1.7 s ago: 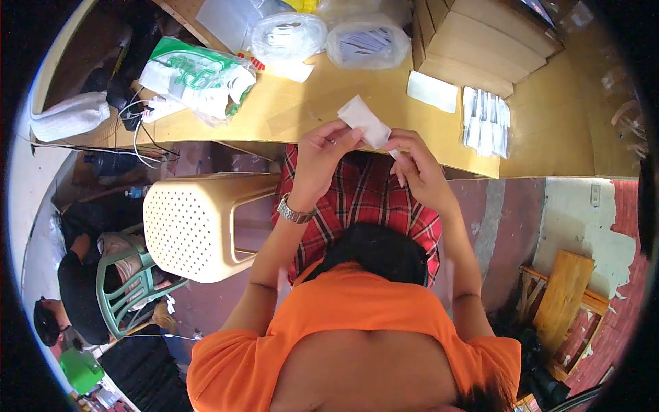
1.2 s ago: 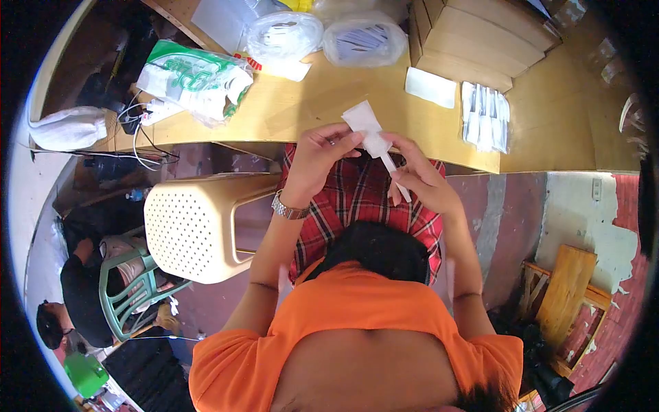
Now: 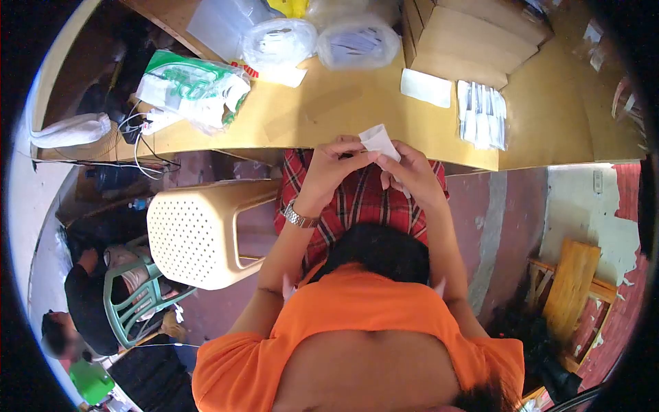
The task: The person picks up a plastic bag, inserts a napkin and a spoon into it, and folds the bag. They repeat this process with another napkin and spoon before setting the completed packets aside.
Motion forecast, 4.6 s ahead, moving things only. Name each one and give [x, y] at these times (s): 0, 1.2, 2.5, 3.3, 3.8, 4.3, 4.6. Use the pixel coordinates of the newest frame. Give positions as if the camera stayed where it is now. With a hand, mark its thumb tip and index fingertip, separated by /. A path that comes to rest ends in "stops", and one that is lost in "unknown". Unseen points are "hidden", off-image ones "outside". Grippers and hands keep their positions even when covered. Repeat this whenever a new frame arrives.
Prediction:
white plastic spoon wrapped in a napkin: [382, 147] [418, 132] [424, 149] [439, 142] [441, 142] [427, 146] [418, 149]
clear plastic bag: [297, 117] [305, 114] [370, 140] [381, 128] [386, 129] [381, 129] [379, 129]
left hand: [374, 160]/[373, 151] [355, 93]/[347, 87] [368, 133]/[357, 101] [371, 142]/[377, 126] [366, 141]/[361, 110] [372, 141]/[348, 84] [371, 145]/[359, 101]
right hand: [380, 157]/[374, 150] [413, 140]/[412, 138] [421, 168]/[423, 147] [431, 158]/[433, 142] [430, 154]/[440, 139] [423, 156]/[434, 136] [418, 160]/[424, 139]

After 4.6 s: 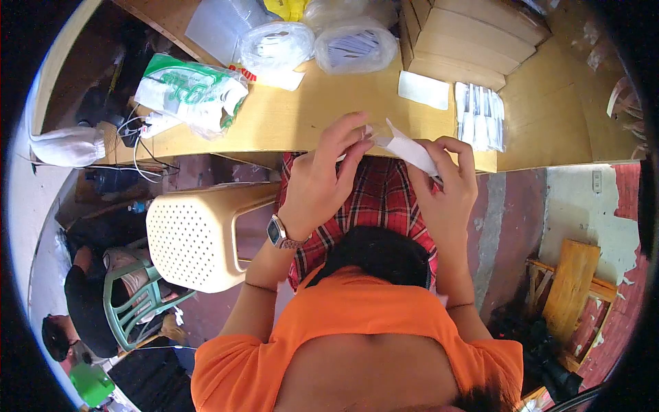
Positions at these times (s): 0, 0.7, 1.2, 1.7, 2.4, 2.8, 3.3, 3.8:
white plastic spoon wrapped in a napkin: [414, 152] [407, 156] [408, 157] [421, 146] [408, 129] [407, 128] [413, 133] [396, 165]
clear plastic bag: [373, 135] [374, 147] [367, 150] [372, 146] [369, 153] [366, 150] [360, 154] [363, 137]
left hand: [367, 149]/[354, 106] [362, 151]/[374, 132] [357, 154]/[382, 141] [358, 145]/[360, 99] [361, 151]/[366, 100] [362, 149]/[362, 97] [354, 142]/[356, 94] [349, 132]/[341, 116]
right hand: [414, 164]/[420, 143] [413, 166]/[415, 146] [415, 167]/[411, 139] [416, 159]/[417, 133] [410, 145]/[402, 124] [410, 143]/[404, 120] [415, 149]/[408, 130] [398, 180]/[385, 153]

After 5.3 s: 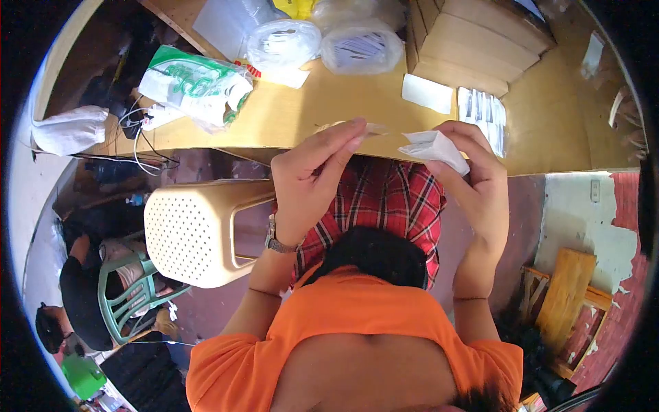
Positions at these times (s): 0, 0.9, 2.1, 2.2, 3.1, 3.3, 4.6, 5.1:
white plastic spoon wrapped in a napkin: [438, 150] [423, 155] [415, 154] [414, 154] [406, 157] [406, 157] stops
clear plastic bag: [355, 128] [334, 135] [320, 151] [314, 149] [282, 164] [307, 146] [289, 155] [271, 168]
left hand: [354, 145]/[358, 124] [362, 150]/[366, 127] [365, 155]/[378, 134] [368, 160]/[376, 135] [370, 162]/[372, 140] [370, 161]/[371, 141] [366, 155]/[369, 139] [364, 151]/[364, 134]
right hand: [430, 167]/[434, 137] [428, 168]/[423, 138] [418, 168]/[414, 140] [415, 168]/[413, 138] [403, 168]/[402, 140] [402, 168]/[401, 141] [404, 166]/[399, 138] [405, 165]/[397, 136]

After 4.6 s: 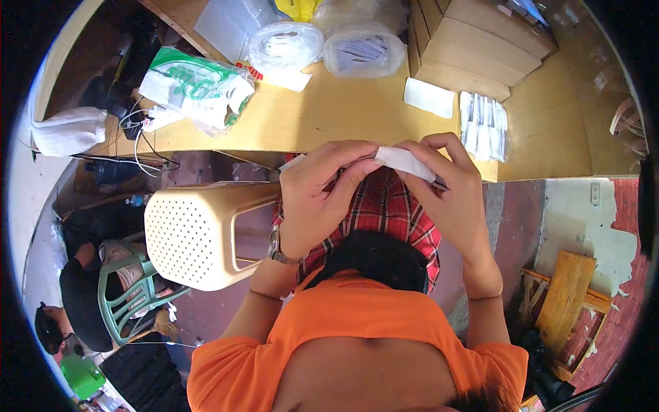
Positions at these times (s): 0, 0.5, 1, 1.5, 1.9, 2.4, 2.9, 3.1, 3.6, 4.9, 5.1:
white plastic spoon wrapped in a napkin: [408, 163] [406, 162] [401, 164] [405, 163] [404, 160] [392, 160] [396, 154] [398, 153] [402, 160] [375, 143] [372, 149]
clear plastic bag: [292, 163] [275, 176] [281, 180] [353, 158] [275, 177] [275, 175] [277, 171] [353, 156] [272, 172] [333, 117] [328, 119]
left hand: [371, 163]/[373, 147] [369, 159]/[369, 142] [365, 161]/[373, 144] [363, 163]/[361, 145] [364, 164]/[362, 145] [362, 161]/[359, 139] [362, 159]/[360, 140] [363, 160]/[361, 139] [366, 162]/[364, 145] [359, 143]/[364, 133] [362, 131]/[373, 125]
right hand: [407, 173]/[403, 145] [408, 173]/[401, 144] [402, 176]/[395, 146] [409, 172]/[401, 144] [409, 171]/[394, 134] [411, 175]/[390, 150] [410, 173]/[387, 152] [410, 173]/[386, 154] [404, 175]/[403, 135] [373, 161]/[377, 135] [366, 165]/[374, 138]

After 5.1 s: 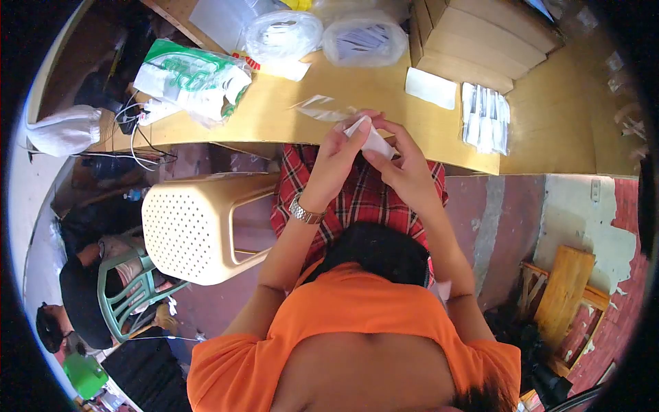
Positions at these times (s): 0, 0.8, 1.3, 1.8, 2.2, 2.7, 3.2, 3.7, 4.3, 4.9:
white plastic spoon wrapped in a napkin: [374, 140] [372, 145] [367, 145] [359, 134] [361, 132] stops
clear plastic bag: [327, 109] [337, 124] [336, 118] [323, 104] [325, 101] [326, 93] [333, 89] [329, 91] [334, 100] [353, 120]
left hand: [363, 121]/[375, 115] [369, 135]/[380, 131] [362, 122]/[378, 122] [354, 114]/[369, 119] [319, 105]/[362, 98] [345, 122]/[371, 107] [338, 124]/[371, 108] [348, 122]/[375, 114] [352, 116]/[358, 94] [338, 110]/[350, 90]
right hand: [368, 156]/[375, 129] [368, 160]/[386, 133] [370, 159]/[375, 135] [389, 172]/[381, 182] [395, 172]/[385, 185] [403, 170]/[389, 186] [406, 170]/[391, 185] [407, 170]/[391, 187] [393, 175]/[381, 185] [395, 175]/[384, 184]

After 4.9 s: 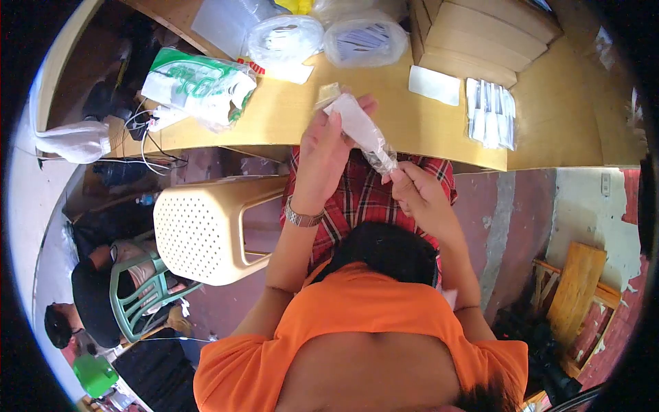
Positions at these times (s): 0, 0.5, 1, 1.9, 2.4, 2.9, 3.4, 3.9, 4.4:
white plastic spoon wrapped in a napkin: [362, 129] [364, 122] [354, 124] [355, 135] [360, 175] [372, 168] [369, 169] [377, 174] [383, 185]
clear plastic bag: [352, 119] [361, 118] [347, 116] [357, 139] [367, 176] [368, 170] [370, 166] [390, 166] [390, 177]
left hand: [335, 110]/[348, 90] [388, 144]/[393, 128] [359, 113]/[371, 102] [329, 101]/[342, 86] [346, 169]/[357, 126] [376, 183]/[375, 193] [385, 182]/[392, 172] [377, 193]/[383, 193] [383, 205]/[392, 190]
right hand: [396, 173]/[387, 182] [396, 169]/[387, 177] [389, 174]/[380, 181] [385, 175]/[379, 183] [402, 187]/[404, 190] [400, 153]/[409, 136] [388, 160]/[395, 142] [424, 168]/[433, 156] [413, 184]/[422, 168]

